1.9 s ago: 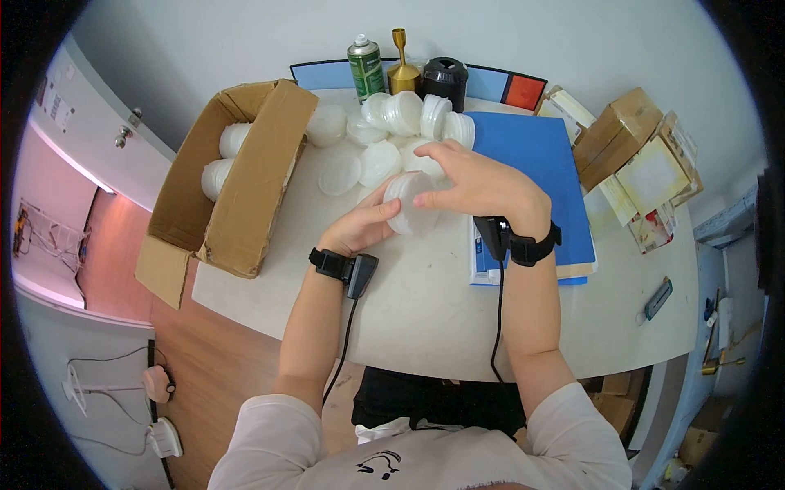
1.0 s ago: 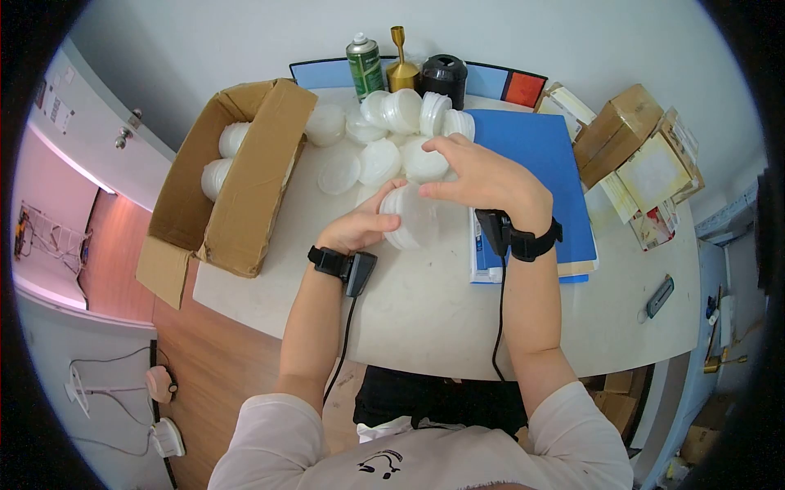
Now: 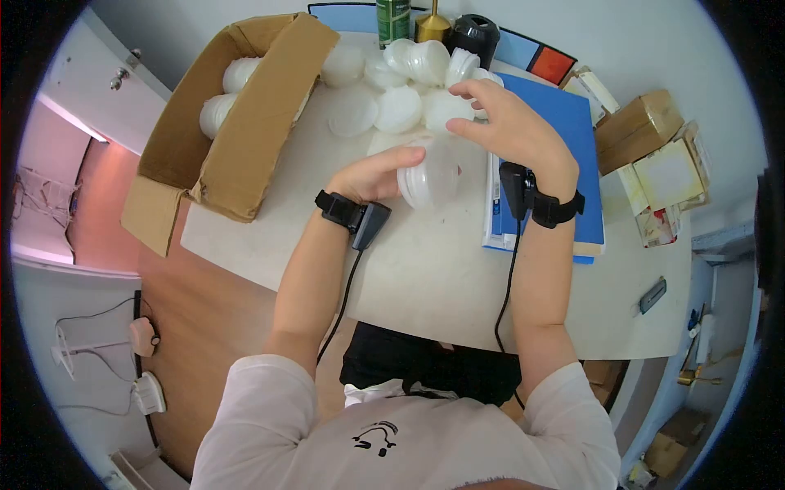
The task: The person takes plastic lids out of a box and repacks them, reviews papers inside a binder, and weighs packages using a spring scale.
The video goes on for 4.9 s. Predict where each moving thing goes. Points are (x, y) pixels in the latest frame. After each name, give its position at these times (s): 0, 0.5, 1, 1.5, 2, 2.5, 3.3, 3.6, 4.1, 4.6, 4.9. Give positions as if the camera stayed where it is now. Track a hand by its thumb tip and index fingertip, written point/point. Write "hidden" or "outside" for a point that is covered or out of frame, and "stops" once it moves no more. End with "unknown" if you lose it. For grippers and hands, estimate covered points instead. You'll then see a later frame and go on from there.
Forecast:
large stack of translucent plastic lids: (428, 174) (419, 193) (428, 174) (415, 149) (422, 175) (420, 187) (416, 154) (414, 164) (371, 122) (385, 128) (406, 141)
translucent plastic lid: (352, 113) (351, 113) (370, 80) (426, 143) hidden hidden hidden hidden hidden hidden hidden
thin stack of translucent plastic lids: (397, 109) (397, 109) (397, 109) (397, 109) (397, 109) (392, 114) (440, 143) hidden hidden hidden hidden
thin stack of translucent plastic lids: (446, 111) (446, 111) (446, 111) (446, 111) (446, 111) (446, 111) (446, 111) (446, 111) (445, 119) (454, 163) (453, 138)
left hand: (419, 148)/(448, 149) (419, 158)/(453, 180) (417, 153)/(446, 150) (391, 132)/(431, 113) (426, 166)/(442, 138) (405, 191)/(446, 162) (399, 130)/(424, 118) (410, 152)/(420, 134) (356, 117)/(364, 99) (369, 121)/(375, 101) (392, 129)/(401, 109)
right hand: (452, 125)/(456, 90) (371, 131)/(357, 97) (378, 118)/(373, 78) (419, 194)/(437, 138) (423, 202)/(443, 161) (390, 136)/(394, 101) (429, 185)/(437, 133) (433, 176)/(440, 139) (439, 162)/(447, 138) (450, 195)/(455, 160) (448, 174)/(462, 133)

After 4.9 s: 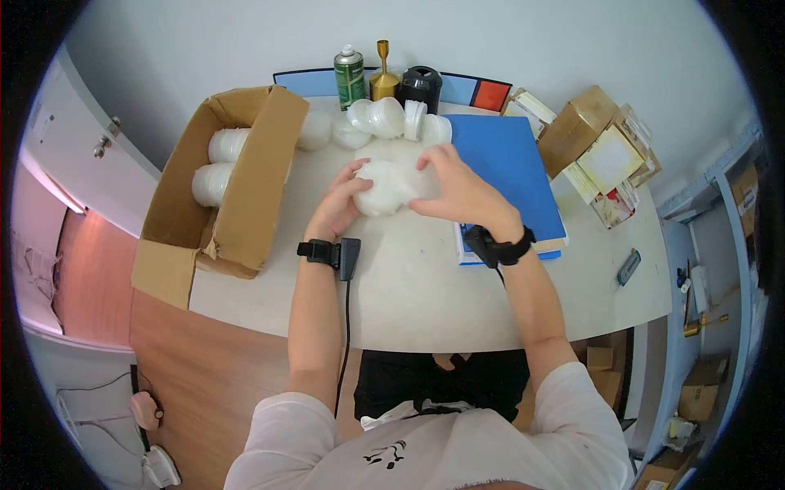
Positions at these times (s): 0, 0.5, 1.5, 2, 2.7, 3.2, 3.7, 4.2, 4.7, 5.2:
large stack of translucent plastic lids: (379, 189) (388, 188) (395, 190) stops
short stack of white plastic lids: (437, 131) (437, 131) (438, 131) (394, 170) hidden hidden hidden hidden hidden hidden
short stack of white plastic lids: (415, 120) (415, 120) (415, 120) (415, 120) (415, 120) (417, 122) (405, 159) (407, 167) hidden hidden
left hand: (366, 180)/(370, 162) (360, 164)/(383, 164) (389, 190)/(384, 168) (394, 203)/(383, 155) (400, 222)/(387, 165) (400, 223)/(389, 166) (403, 220)/(388, 163) (401, 223)/(389, 159) (403, 226)/(393, 164) (400, 225)/(395, 161)
right hand: (418, 208)/(423, 173) (393, 211)/(397, 175) (451, 133)/(458, 116) (415, 164)/(413, 157) (413, 163)/(414, 157) (416, 136)/(418, 108) (414, 187)/(432, 158) (422, 202)/(412, 156) (415, 208)/(405, 167) (402, 153)/(392, 126)

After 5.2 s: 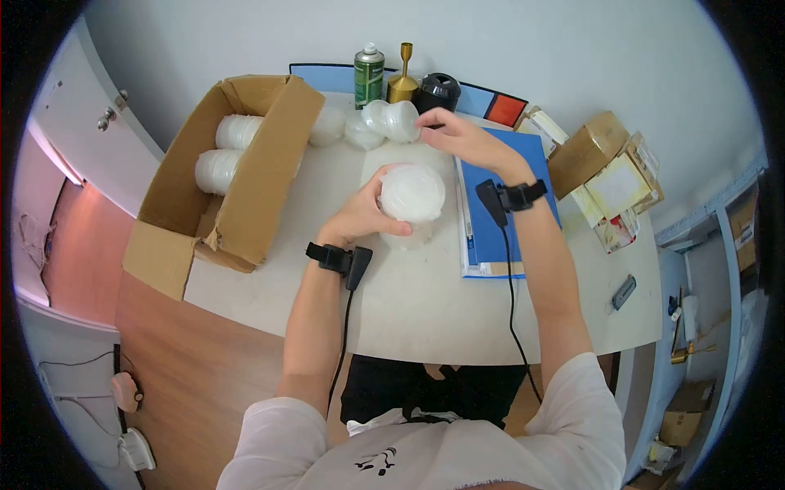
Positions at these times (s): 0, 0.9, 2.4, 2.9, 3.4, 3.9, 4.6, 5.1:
medium stack of white plastic lids: (401, 121) (426, 150) (418, 155) stops
left hand: (411, 233)/(411, 167) (409, 232)/(410, 168) (405, 245)/(416, 179) stops
right hand: (420, 160)/(411, 131) (423, 170)/(426, 132) (418, 233)/(433, 200) (422, 239)/(439, 205) (422, 239)/(442, 203) (424, 240)/(441, 204) (423, 241)/(443, 202) (441, 243)/(455, 203)

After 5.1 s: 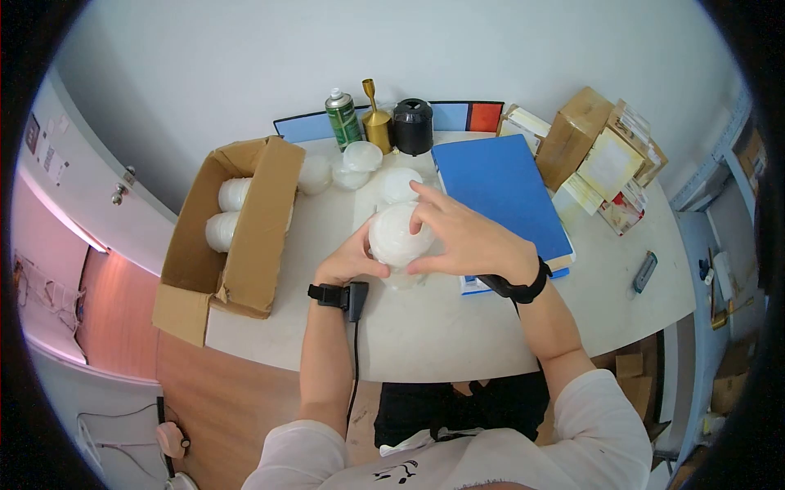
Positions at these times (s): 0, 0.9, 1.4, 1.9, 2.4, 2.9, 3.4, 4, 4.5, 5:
medium stack of white plastic lids: (401, 185) (401, 185) (401, 185) (401, 185) (401, 185) (401, 185) (401, 185) (397, 188) (416, 196) (404, 225)
right hand: (416, 269)/(423, 228) (423, 264)/(422, 225) (421, 259)/(420, 227) (416, 264)/(410, 235) (416, 263)/(411, 237) (417, 264)/(411, 236) (433, 238)/(427, 199) (402, 209)/(384, 169) (414, 217)/(426, 162) (406, 272)/(416, 224)

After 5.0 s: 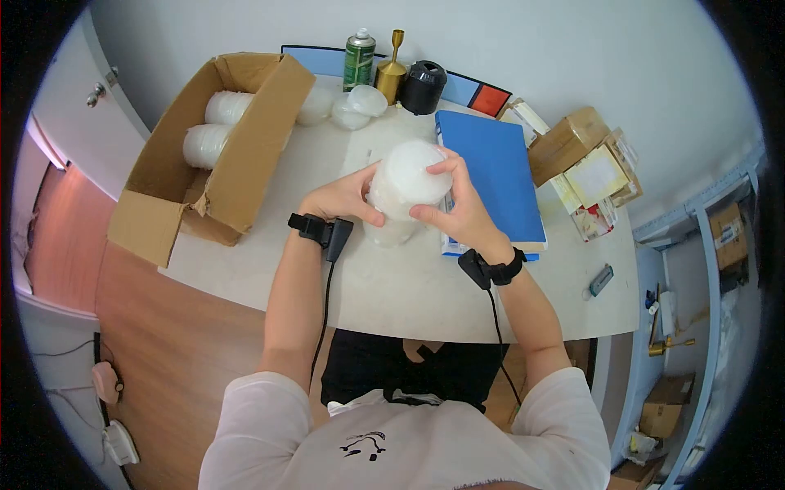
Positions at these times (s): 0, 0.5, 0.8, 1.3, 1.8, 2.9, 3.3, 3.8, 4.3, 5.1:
large stack of translucent plastic lids: (404, 190) (408, 200) (415, 206) (448, 230) (363, 143) (193, 186) (184, 185) stops
loose bunch of translucent plastic lids: (361, 107) (361, 107) (361, 107) (361, 107) (361, 107) (361, 107) (361, 107) (361, 107) (364, 105) (420, 160)
left hand: (385, 228)/(405, 166) (392, 229)/(401, 179) (396, 218)/(372, 197) (391, 202)/(393, 226) (286, 101)/(284, 79) (190, 192)/(178, 168) (212, 142)/(215, 117) (391, 155)/(383, 105) (377, 133)/(362, 93) (418, 174)/(413, 147)
right hand: (412, 216)/(431, 172) (414, 225)/(437, 188) (428, 224)/(454, 191) (469, 245)/(507, 207) (403, 238)/(438, 177) (208, 191)/(218, 173) (316, 275)/(304, 243) (387, 262)/(379, 241) (448, 270)/(436, 244) (429, 181)/(440, 142)

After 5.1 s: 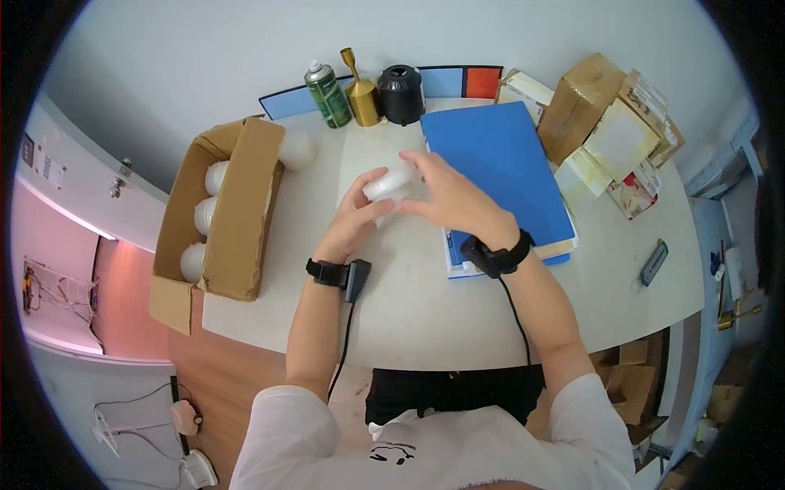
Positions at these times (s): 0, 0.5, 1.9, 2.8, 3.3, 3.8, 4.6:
loose bunch of translucent plastic lids: (394, 186) (387, 179) (386, 186) (389, 198) (386, 207) stops
left hand: (391, 205)/(388, 171) (350, 179)/(371, 161) (353, 177)/(384, 170) (364, 189)/(390, 175) (371, 196)/(393, 183) (368, 203)/(390, 182) (373, 206)/(388, 179)
right hand: (403, 210)/(407, 162) (403, 179)/(415, 167) (399, 207)/(410, 176) (394, 237)/(403, 174) (394, 248)/(392, 172) (394, 244)/(391, 169) (393, 248)/(381, 174)

